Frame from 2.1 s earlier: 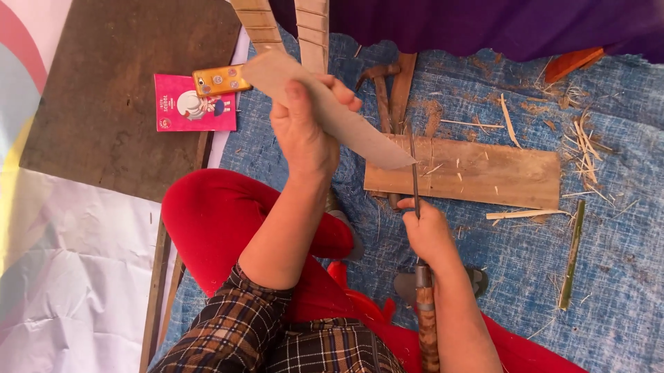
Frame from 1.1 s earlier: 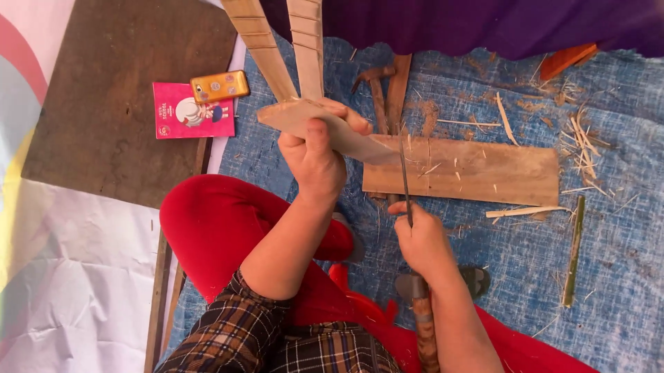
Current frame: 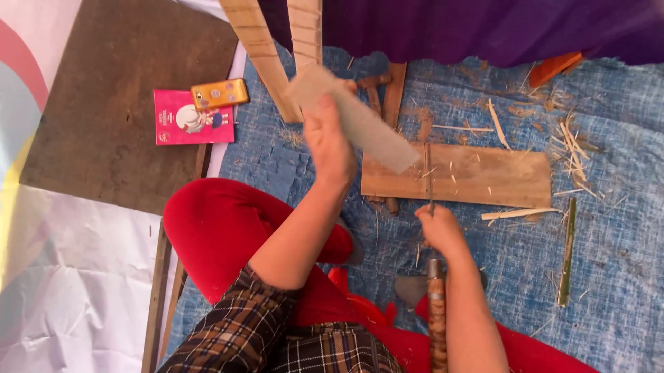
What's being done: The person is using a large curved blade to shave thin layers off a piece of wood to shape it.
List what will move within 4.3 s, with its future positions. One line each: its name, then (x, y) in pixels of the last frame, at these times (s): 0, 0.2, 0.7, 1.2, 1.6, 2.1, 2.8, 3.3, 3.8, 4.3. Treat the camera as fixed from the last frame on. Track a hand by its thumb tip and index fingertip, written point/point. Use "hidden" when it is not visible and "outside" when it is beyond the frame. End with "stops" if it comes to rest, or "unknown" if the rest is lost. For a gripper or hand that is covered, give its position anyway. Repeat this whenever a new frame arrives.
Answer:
small flat piece of pale wood: (353, 118) (389, 126) (398, 159) (399, 156) (408, 160) (407, 164) (405, 166) (408, 166) (409, 170) (409, 172)
curved blade with wooden handle: (432, 211) (434, 212) (413, 211) (414, 212) (410, 212) (407, 210) (406, 215) (407, 217) (413, 207) (417, 208)
left hand: (321, 92)/(339, 90) (385, 116)/(383, 109) (388, 155)/(393, 146) (386, 155)/(387, 147) (386, 158)/(388, 150) (388, 160)/(391, 156) (383, 168)/(383, 164) stops
right hand: (425, 212)/(415, 218) (426, 216)/(418, 216) (411, 212)/(398, 210) (409, 210)/(396, 208) (409, 212)/(397, 212) (404, 211)/(396, 212) (404, 215)/(392, 215) (405, 216)/(397, 216) (411, 205)/(411, 215) (415, 209)/(412, 219)

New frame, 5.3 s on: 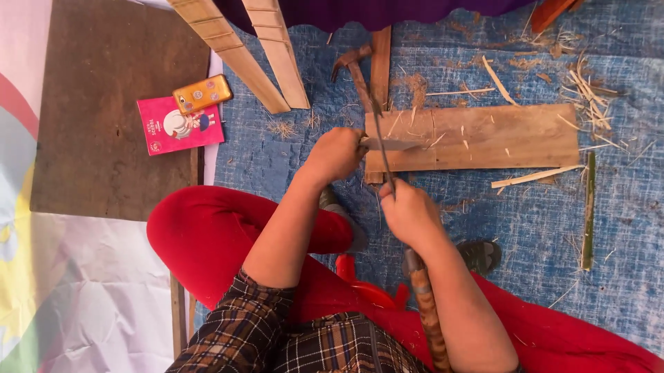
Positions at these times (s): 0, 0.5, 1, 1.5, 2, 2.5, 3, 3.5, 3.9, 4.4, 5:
small flat piece of pale wood: (390, 144) (388, 146) (393, 148) (395, 151) (372, 142) (374, 141) (379, 148) (382, 146) (385, 148) (380, 146) (379, 147)
curved blade with wooden handle: (393, 193) (386, 191) (383, 194) (381, 195) (384, 196) (385, 214) (398, 193) (399, 192) (406, 185) (397, 188) (385, 184)
left hand: (360, 151)/(359, 147) (357, 151)/(359, 145) (360, 156)/(358, 151) (358, 158)/(355, 159) (357, 147)/(350, 154) (363, 149)/(360, 154) (351, 150)/(353, 157) (352, 151)/(350, 150) (353, 153)/(350, 152) (348, 152)/(345, 148) (348, 152)/(344, 149)
right hand: (387, 196)/(383, 201) (381, 188)/(381, 200) (380, 193)/(383, 202) (373, 195)/(380, 200) (381, 198)/(373, 201) (384, 216)/(370, 214) (391, 196)/(387, 199) (393, 194)/(385, 197) (396, 184)/(391, 196) (389, 190)/(380, 191) (379, 181)/(379, 192)

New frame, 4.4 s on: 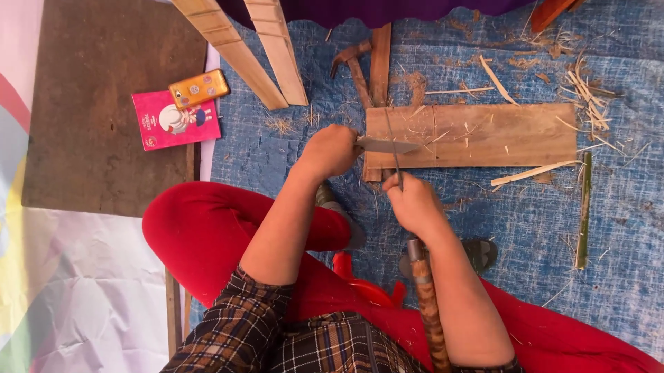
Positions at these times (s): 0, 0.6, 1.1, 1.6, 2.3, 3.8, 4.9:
small flat piece of pale wood: (386, 146) (385, 146) (388, 151) (383, 139) (382, 140) (368, 145) (317, 139)
left hand: (354, 150)/(351, 147) (354, 151)/(349, 148) (353, 153)/(351, 152) (370, 136)/(362, 141) (368, 139)/(362, 140) (376, 123)/(375, 123) (307, 128)/(327, 122)
right hand: (394, 189)/(385, 191) (384, 180)/(384, 191) (399, 181)/(395, 192) (395, 189)/(385, 191) (393, 188)/(388, 191) (385, 193)/(377, 195) (390, 197)/(380, 197)

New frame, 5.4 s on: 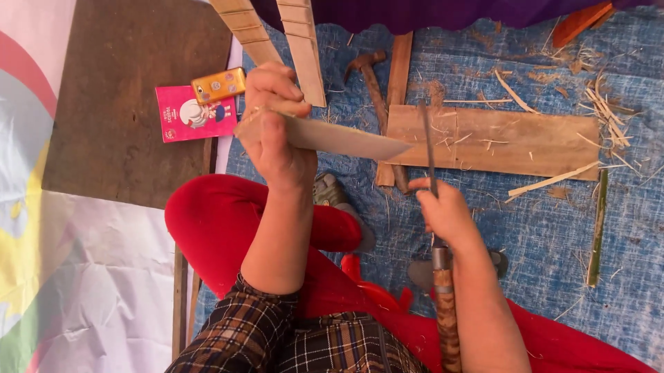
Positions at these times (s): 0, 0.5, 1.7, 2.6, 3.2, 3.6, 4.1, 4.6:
small flat piece of pale wood: (324, 136) (359, 163) (389, 217) (397, 160) (434, 156) (436, 151) (434, 145) (433, 141)
curved blade with wooden handle: (434, 193) (458, 204) (406, 243) (503, 230) (471, 193) (468, 177) (459, 168) (460, 161)
left hand: (273, 116)/(313, 113) (236, 191)/(357, 168) (392, 202)/(398, 215) (394, 193)/(397, 173) (424, 164)/(420, 161) (419, 157)/(417, 153) (421, 149)/(420, 147) (415, 147)/(414, 144)
right hand: (424, 196)/(411, 187) (488, 170)/(443, 202) (399, 259)/(403, 261) (502, 237)/(480, 221) (481, 186)/(454, 164) (474, 178)/(454, 163) (461, 163)/(443, 194) (459, 162)/(444, 156)

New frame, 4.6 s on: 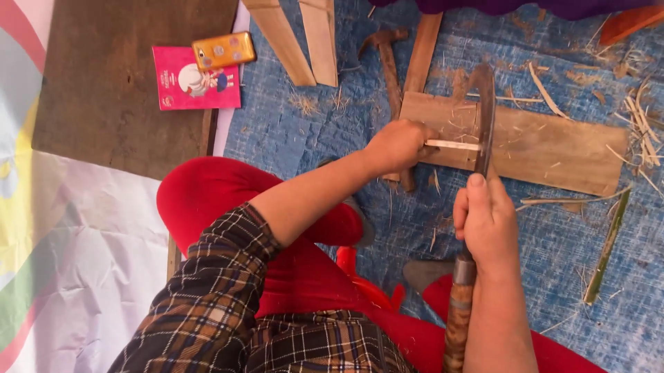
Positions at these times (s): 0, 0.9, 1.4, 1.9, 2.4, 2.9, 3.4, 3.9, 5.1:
small flat piece of pale wood: (449, 145) (454, 143) (444, 142) (420, 151) (413, 155) (419, 155) (417, 158) (406, 155) (384, 145)
curved blade with wooden handle: (480, 174) (490, 179) (479, 183) (444, 196) (432, 195) (437, 208) (432, 194) (422, 188) (411, 199)
left hand: (430, 149)/(429, 145) (425, 148)/(434, 133) (418, 148)/(424, 133) (404, 166)/(401, 146) (392, 155)/(384, 162) (389, 160)/(383, 166) (393, 157)/(388, 160) (382, 158)/(378, 162) (371, 147)/(362, 151)
right hand: (481, 175)/(463, 165) (485, 186)/(481, 151) (473, 191)/(470, 154) (430, 187)/(448, 157) (421, 200)/(414, 202) (427, 201)/(439, 161) (433, 191)/(447, 152) (419, 194)/(432, 156) (404, 192)/(387, 184)

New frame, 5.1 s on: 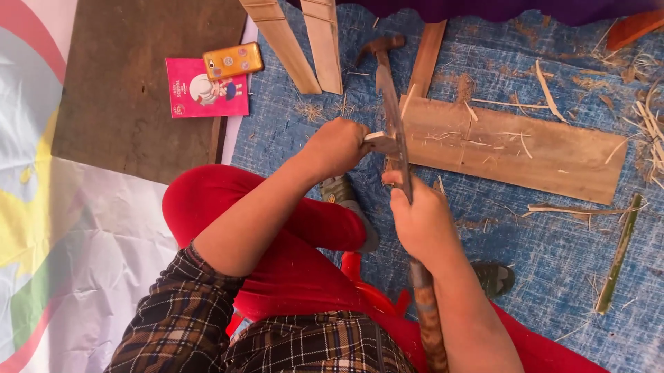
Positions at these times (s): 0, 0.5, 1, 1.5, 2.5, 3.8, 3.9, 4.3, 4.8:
curved blade with wooden handle: (409, 195) (404, 185) (399, 185) (395, 182) (401, 193) (398, 176) (395, 179) (403, 181) (401, 180)
left hand: (368, 145)/(360, 150) (365, 146)/(362, 149) (363, 151)/(356, 153) (359, 148)/(353, 150) (364, 140)/(355, 143) (352, 139)/(345, 141) (351, 139)/(343, 141) (351, 147)/(343, 145) (357, 142)/(351, 142)
right hand: (401, 189)/(385, 181) (398, 183)/(383, 177) (396, 184)/(381, 180) (393, 182)/(382, 179) (394, 186)/(382, 173) (393, 178)/(389, 181) (388, 179)/(381, 178) (400, 178)/(395, 183) (396, 183)/(396, 183)

